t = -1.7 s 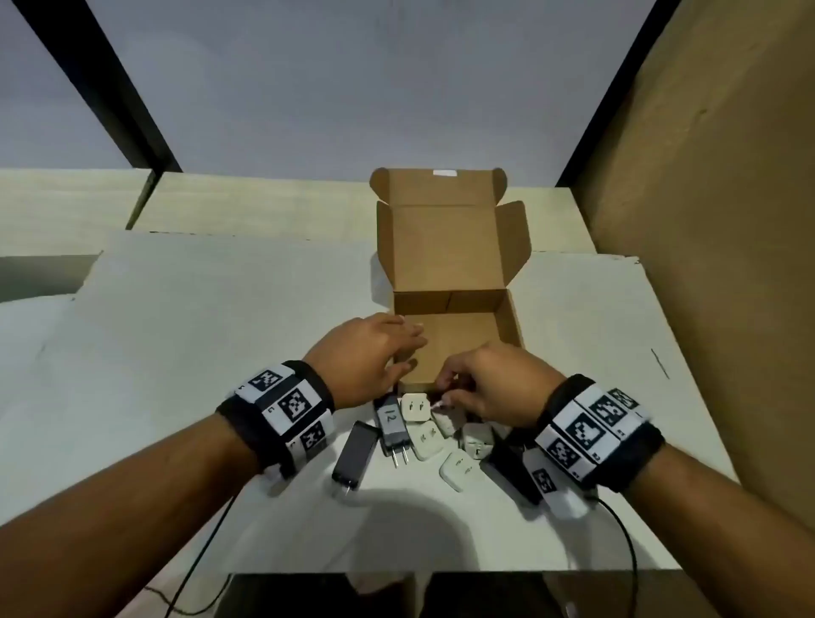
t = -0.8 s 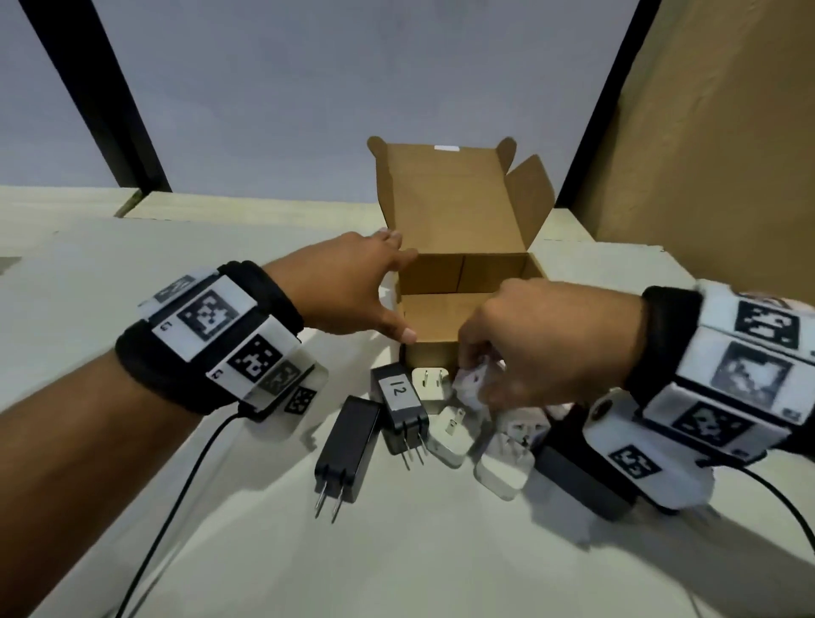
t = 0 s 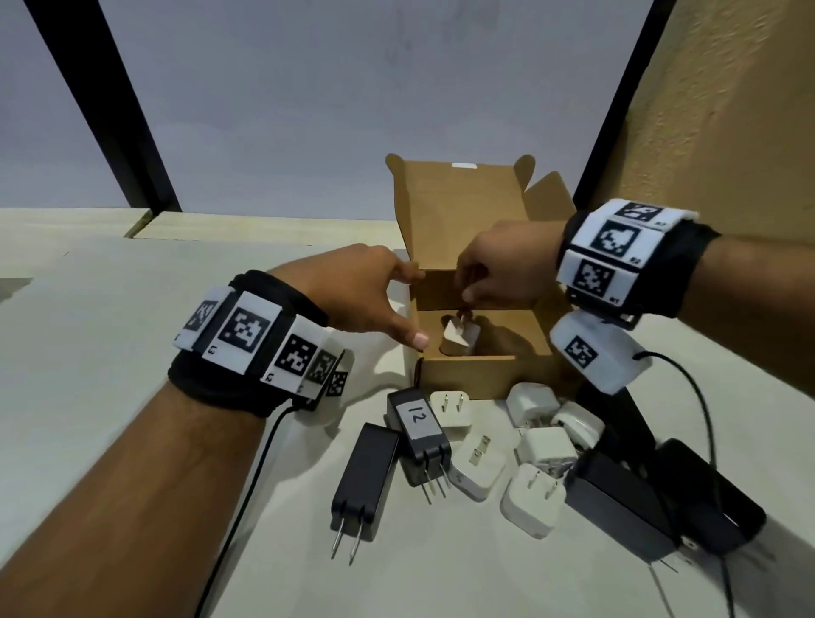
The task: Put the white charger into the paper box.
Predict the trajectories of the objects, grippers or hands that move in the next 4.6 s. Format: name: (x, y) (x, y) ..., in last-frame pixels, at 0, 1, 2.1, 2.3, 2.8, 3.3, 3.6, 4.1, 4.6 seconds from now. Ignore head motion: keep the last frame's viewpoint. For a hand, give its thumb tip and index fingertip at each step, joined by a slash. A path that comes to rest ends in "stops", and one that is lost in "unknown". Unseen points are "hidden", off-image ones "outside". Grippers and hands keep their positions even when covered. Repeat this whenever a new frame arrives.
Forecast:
white cube charger: (460, 336) (425, 305) stops
white cube charger: (531, 404) (531, 404) (515, 369) (501, 303) (491, 328) (492, 325) (485, 323) (451, 310) (454, 308)
left hand: (435, 341)/(428, 269) (437, 328)/(419, 266) (427, 320)/(422, 248) (428, 317)/(427, 246) (428, 318)/(426, 245) (428, 315)/(425, 243) (424, 314)/(424, 250) (424, 323)/(425, 253) (427, 326)/(428, 252)
right hand: (455, 292)/(458, 292) (464, 317)/(427, 309) (513, 351)/(489, 346) (499, 283)/(486, 281) (487, 306)/(486, 311) (526, 314)/(491, 318) (525, 320)/(483, 319) (470, 320)/(454, 309) (499, 361)/(483, 348)

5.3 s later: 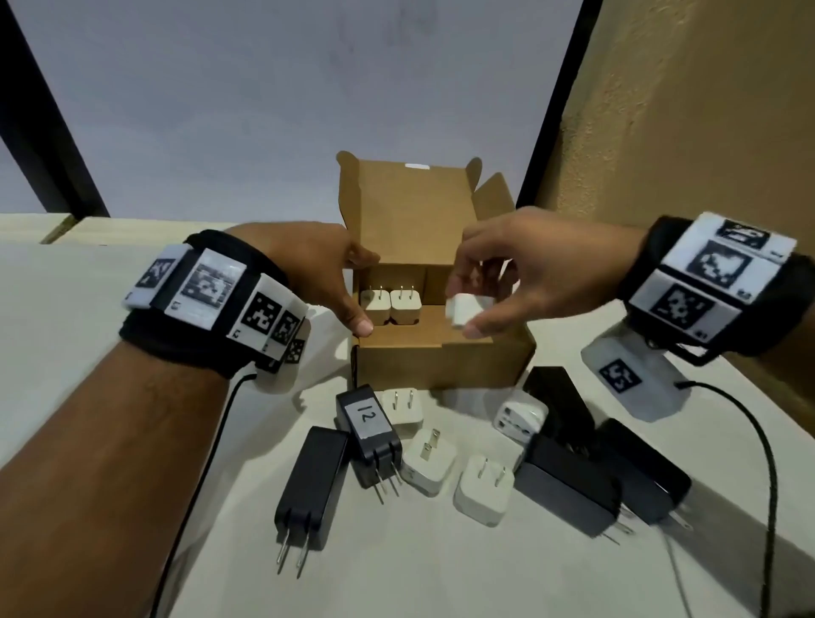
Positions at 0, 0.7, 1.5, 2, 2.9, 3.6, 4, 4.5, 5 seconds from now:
white cube charger: (467, 311) (448, 315) (450, 317) (432, 305) (439, 303) stops
white cube charger: (521, 417) (521, 417) (521, 417) (521, 417) (510, 413) (479, 293) (470, 312) (479, 320) (473, 304)
left hand: (377, 332)/(376, 251) (378, 333)/(376, 258) (366, 347)/(362, 273) (370, 346)/(360, 274) (367, 339)/(367, 269) (375, 342)/(372, 279) (378, 342)/(373, 283) (391, 340)/(374, 272) (400, 344)/(371, 276)
right hand: (460, 334)/(451, 301) (450, 323)/(440, 293) (463, 271)/(448, 276) (447, 303)/(428, 301) (507, 419)/(504, 389) (464, 306)/(463, 273) (463, 332)/(464, 302) (477, 315)/(472, 319) (499, 295)/(462, 307)

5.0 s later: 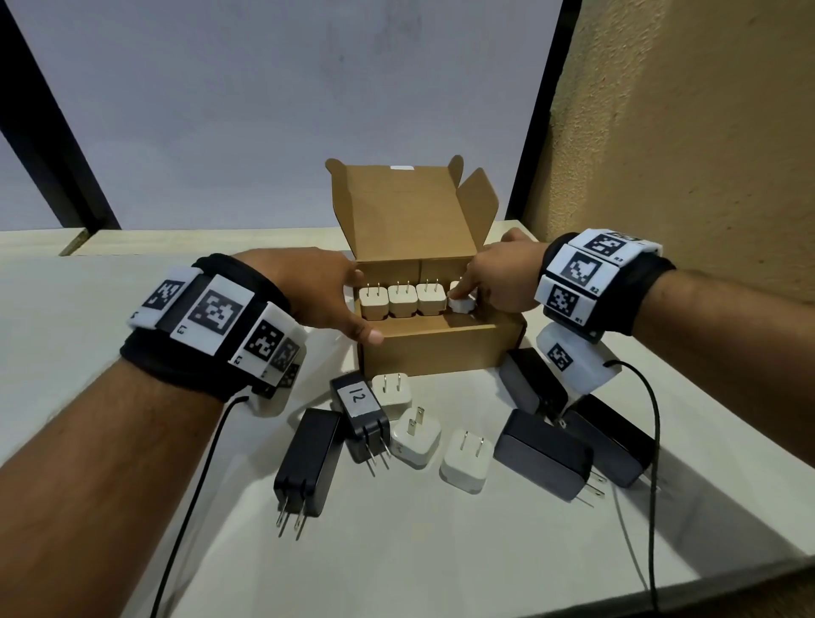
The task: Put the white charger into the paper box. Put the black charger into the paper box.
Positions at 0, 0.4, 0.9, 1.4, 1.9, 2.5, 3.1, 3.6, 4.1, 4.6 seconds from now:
black charger: (544, 455) (544, 455) (544, 455) (544, 455) (544, 455) (538, 448) (533, 441) (478, 308) (449, 280) (411, 318)
right hand: (485, 288)/(452, 301) (479, 287)/(448, 292) (471, 296)/(463, 294) (466, 272)/(460, 270) (431, 446)/(424, 425) (463, 523)/(427, 465) (525, 469)/(484, 421) (489, 349)/(469, 298) (461, 297)/(444, 252) (419, 331)/(416, 304)

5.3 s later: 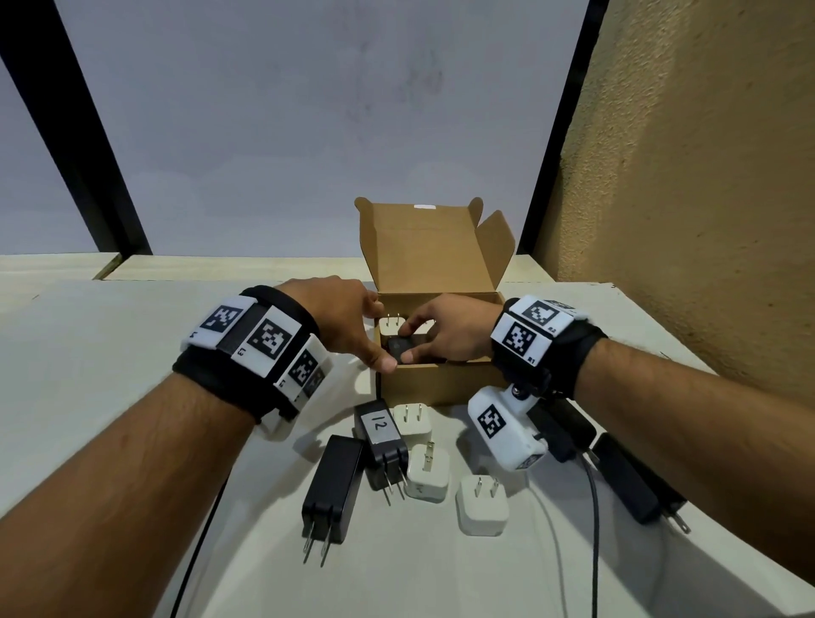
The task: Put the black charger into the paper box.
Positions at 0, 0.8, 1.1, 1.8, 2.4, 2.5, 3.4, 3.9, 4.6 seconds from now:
black charger: (562, 427) (562, 427) (569, 433) (572, 340) (490, 322) (469, 338) (433, 350) (422, 349) (423, 349)
right hand: (398, 356)/(397, 334) (540, 328)/(545, 333) (519, 390)/(548, 383) (551, 305)/(540, 297) (481, 307)/(485, 295) (458, 326)/(467, 315) (440, 361)/(447, 350) (437, 352)/(429, 351) (443, 334)/(427, 321)

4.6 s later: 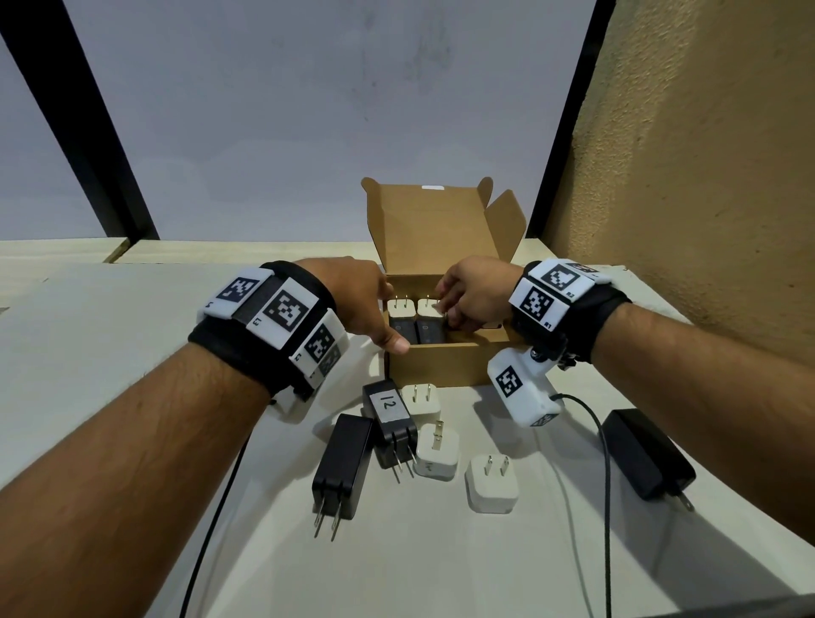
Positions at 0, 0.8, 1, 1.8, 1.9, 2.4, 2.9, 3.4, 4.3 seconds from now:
black charger: (648, 454) (648, 454) (648, 454) (652, 465) (645, 460) (541, 316) (468, 324) (456, 329) (457, 330)
left hand: (415, 345)/(391, 290) (413, 344)/(390, 291) (414, 345)/(390, 290) (412, 341)/(389, 289) (421, 348)/(391, 293) (418, 347)/(391, 293) (409, 346)/(390, 318) (415, 342)/(389, 293) (407, 339)/(390, 290)
right hand: (451, 315)/(435, 302) (495, 302)/(474, 297) (495, 299)/(470, 298) (590, 444)/(613, 425) (596, 440)/(609, 426) (522, 276)/(527, 283) (451, 306)/(476, 301) (449, 329)/(456, 315) (370, 466)/(296, 432)

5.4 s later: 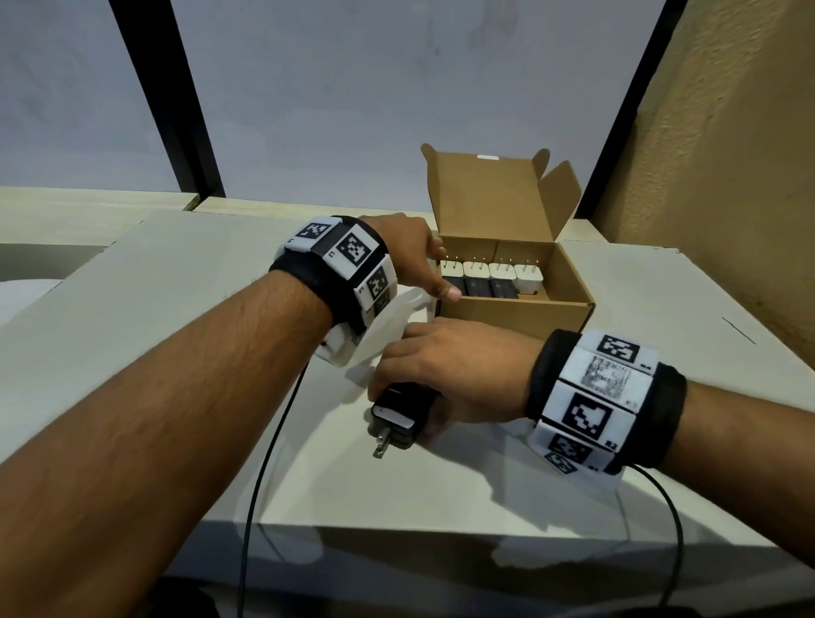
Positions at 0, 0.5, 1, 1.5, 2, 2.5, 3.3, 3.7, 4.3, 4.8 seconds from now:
long black charger: (405, 409) (439, 385) (538, 252) (539, 248) (528, 292) hidden hidden hidden (528, 291) (528, 291)
black charger labeled 12: (439, 356) (439, 356) (439, 356) (439, 356) (439, 356) (439, 356) (451, 337) (542, 265) (560, 284) (544, 295)
right hand: (417, 435)/(365, 390) (442, 423)/(418, 364) (506, 309)/(522, 206) (516, 252)/(529, 227) (514, 279)/(523, 285) (459, 306)/(481, 315) (448, 329)/(449, 319) (537, 232)/(545, 248) (537, 251)/(555, 239) (542, 270)/(552, 259)

